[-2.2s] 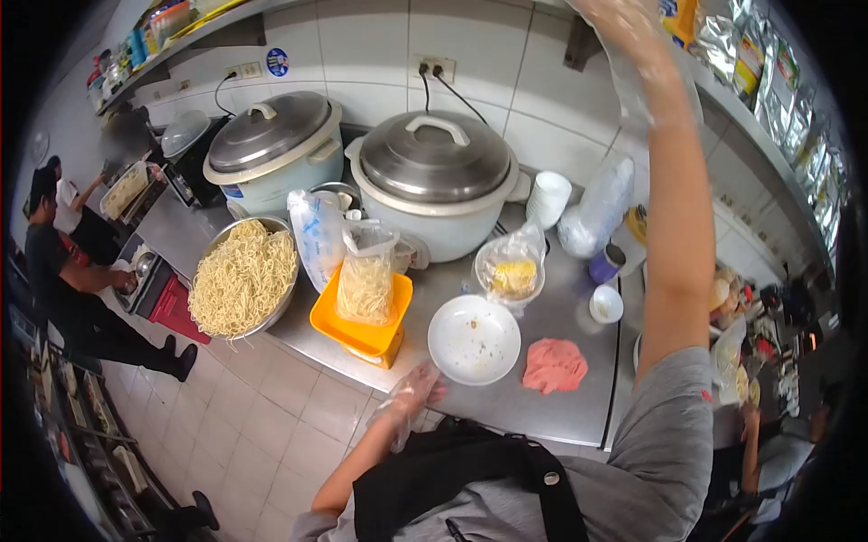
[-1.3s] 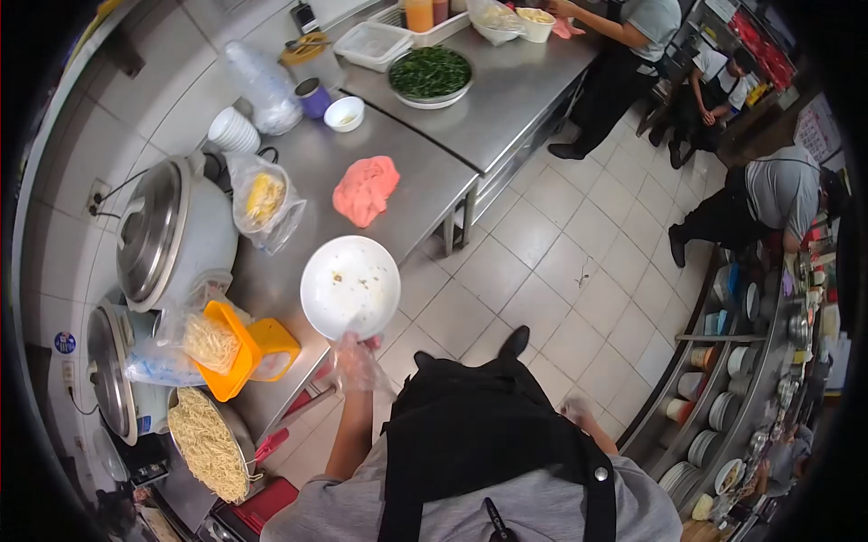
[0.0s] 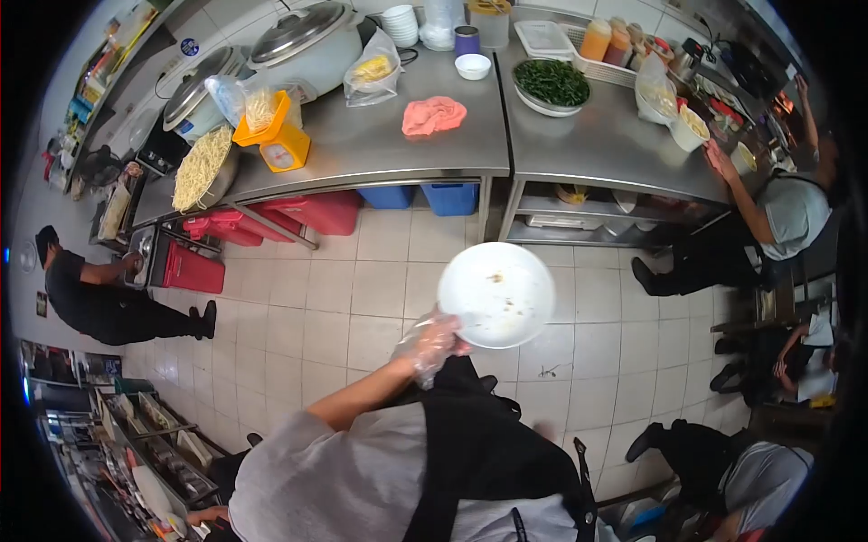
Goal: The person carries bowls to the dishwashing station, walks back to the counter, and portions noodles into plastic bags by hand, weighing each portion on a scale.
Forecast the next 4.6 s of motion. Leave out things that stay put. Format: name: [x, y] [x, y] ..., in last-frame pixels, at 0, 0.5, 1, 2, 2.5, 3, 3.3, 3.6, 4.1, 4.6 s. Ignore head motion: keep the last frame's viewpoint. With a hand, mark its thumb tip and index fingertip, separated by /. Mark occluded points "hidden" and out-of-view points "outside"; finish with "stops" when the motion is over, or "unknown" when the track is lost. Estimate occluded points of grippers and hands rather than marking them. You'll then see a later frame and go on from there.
large white shallow bowl: [496, 295] [379, 201] [391, 171] [673, 353] [744, 344] [784, 360] [788, 360] [799, 369] [801, 402] [802, 418]
small white bowl: [472, 66] [472, 66] [462, 65] [678, 356] [750, 346] [788, 362] [794, 362] [803, 372] [805, 403] [806, 421]
left hand: [461, 315]/[464, 317] [356, 225]/[356, 219] [363, 185]/[364, 181] [668, 337]/[668, 333] [751, 334]/[748, 330] [791, 348]/[789, 349] [798, 351]/[794, 351] [808, 359]/[805, 360] [811, 392]/[808, 394] [811, 414]/[809, 414]
right hand: [540, 409]/[546, 402] [457, 77]/[479, 57] [452, 72]/[471, 49] [740, 380]/[755, 382] [599, 451]/[596, 453] [685, 428]/[684, 430] [778, 382]/[776, 381] [773, 414]/[774, 408] [746, 468]/[746, 464] [732, 472]/[730, 471]

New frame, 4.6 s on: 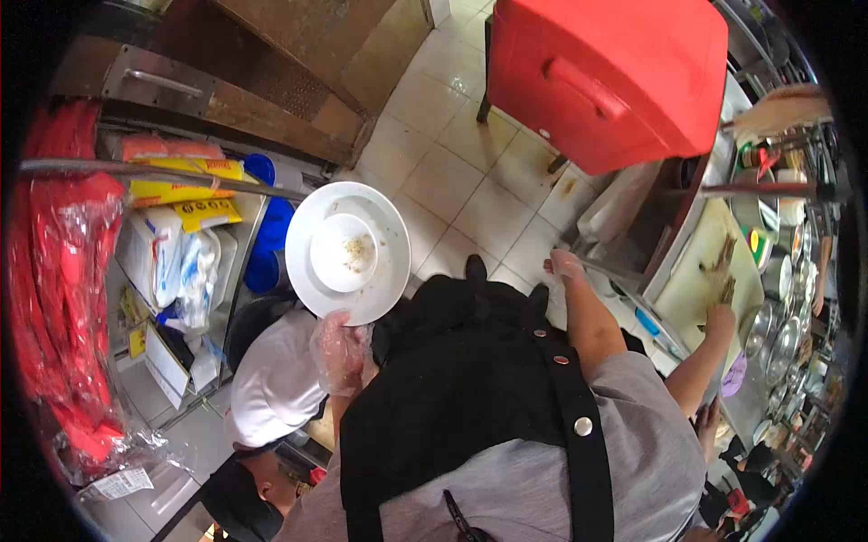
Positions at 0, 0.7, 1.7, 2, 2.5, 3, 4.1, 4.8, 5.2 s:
large white shallow bowl: [347, 253] outside outside outside outside outside outside outside outside
small white bowl: [343, 252] outside outside outside outside outside outside hidden hidden
left hand: [343, 309]/[348, 308] [355, 6]/[358, 9] outside outside outside outside outside outside outside
right hand: [546, 246]/[544, 249] [529, 213]/[533, 217] [523, 33]/[525, 40] outside/[533, 5] outside outside outside outside outside

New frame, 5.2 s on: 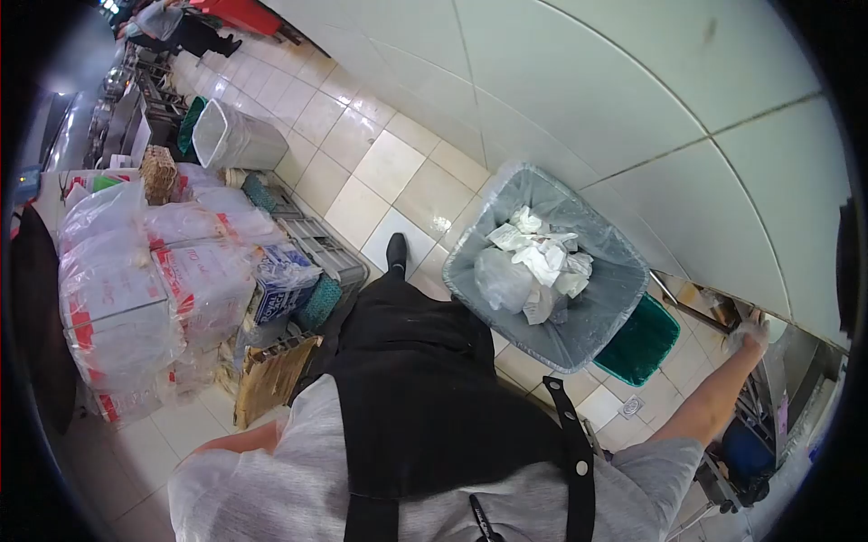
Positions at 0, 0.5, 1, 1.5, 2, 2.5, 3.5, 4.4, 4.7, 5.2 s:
left hand: [312, 436]/[323, 433] [268, 344]/[281, 340] [255, 289]/[268, 283] [230, 200]/[238, 210] [203, 110]/[206, 111] outside outside outside outside outside
right hand: [757, 307]/[758, 310] [562, 299]/[570, 295] [352, 132]/[361, 127] [259, 53]/[260, 51] [254, 39]/[258, 38] [325, 36]/[331, 38] outside outside outside outside

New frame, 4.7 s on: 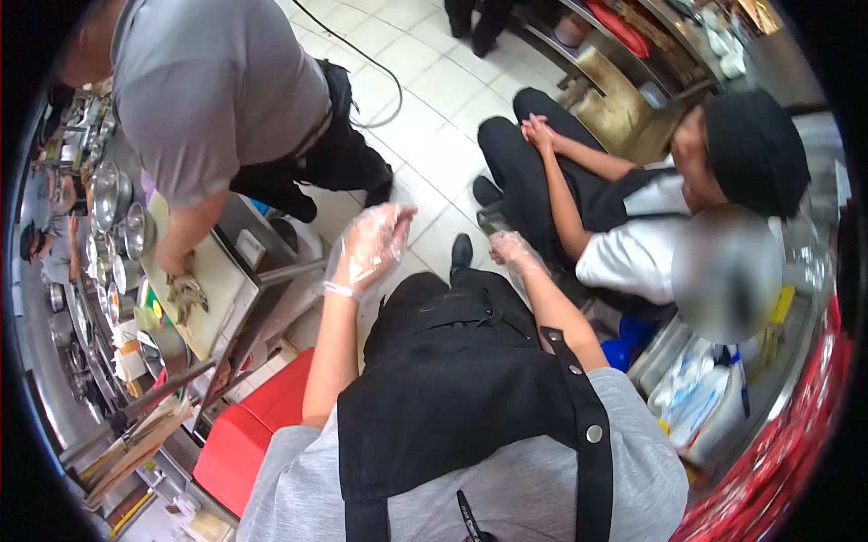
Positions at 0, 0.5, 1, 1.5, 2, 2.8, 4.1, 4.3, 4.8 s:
left hand: [406, 220]/[410, 212] [376, 71]/[384, 66] outside outside outside [208, 23]/[206, 29] outside outside unknown
right hand: [489, 233]/[487, 241] [462, 110]/[461, 115] [500, 64]/[503, 69] outside outside outside outside unknown

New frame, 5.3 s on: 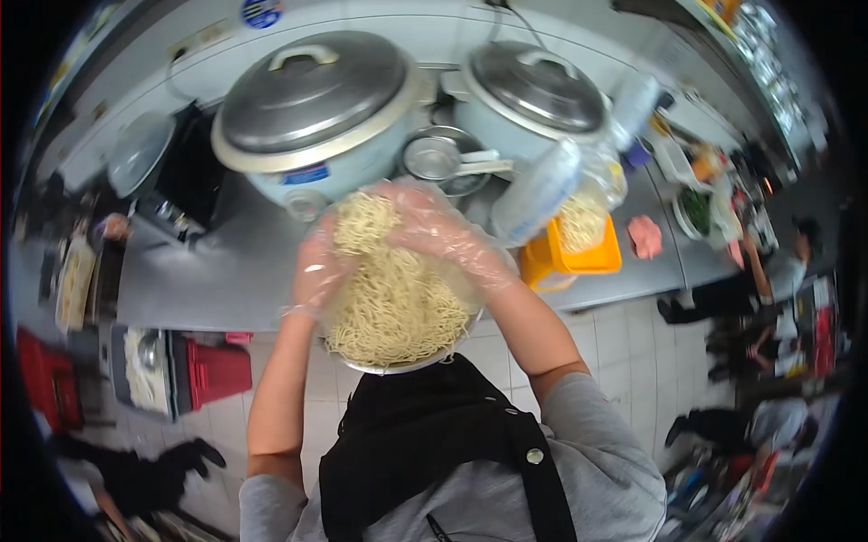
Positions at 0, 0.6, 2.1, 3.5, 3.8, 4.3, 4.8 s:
orange kitchen scale: [570, 249] [570, 249] [550, 255] [568, 250] [567, 248] [605, 231] [648, 192]
open clear bag of noodles: [585, 214] [585, 214] [521, 228] [512, 234] [506, 235] [550, 218] [614, 170]
pink cloth: [644, 237] [644, 237] [644, 237] [581, 168] [608, 270] [674, 248] [674, 248]
bowl with bagged yellow food: [610, 180] [610, 180] [618, 169] [654, 155] stops
left hand: [366, 257]/[347, 217] [340, 271]/[326, 252] [531, 280]/[516, 279] [554, 291]/[539, 284] [552, 290]/[532, 281] [580, 272]/[566, 257] [614, 231]/[606, 204]
right hand: [387, 246]/[373, 192] [537, 293]/[551, 277] [605, 185]/[596, 181] [572, 183]/[572, 164] [614, 285]/[608, 274] [658, 216]/[658, 190] [645, 154]/[642, 139]

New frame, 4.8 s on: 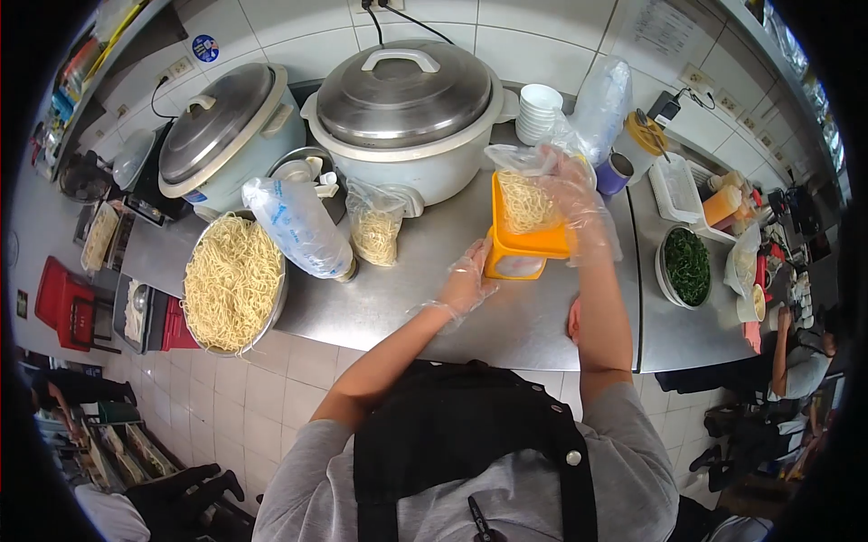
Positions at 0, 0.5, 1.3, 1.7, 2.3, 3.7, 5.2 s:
metal basin of noodles: [235, 282] [235, 282] [235, 282] [235, 282] [237, 280] [235, 286] [349, 327]
open clear bag of noodles: [528, 194] [530, 192] [527, 183] [530, 185] [536, 177] stops
small clear bag of noodles: [376, 228] [376, 228] [376, 228] [376, 228] [376, 228] [387, 270] [600, 305]
blue-printed pack of plastic bags: [298, 226] [298, 226] [298, 226] [298, 226] [295, 219] [611, 217] [611, 217]
left hand: [494, 280]/[486, 242] [396, 334]/[390, 307] [518, 262]/[520, 222] [456, 267]/[450, 242] [211, 337]/[207, 335] [368, 258]/[369, 251] [347, 407]/[346, 405]
right hand: [527, 170]/[545, 147] [526, 184]/[530, 139] [571, 181]/[595, 145] [498, 196]/[501, 156] [296, 254]/[319, 204] [403, 301]/[432, 255] [624, 290]/[621, 284]

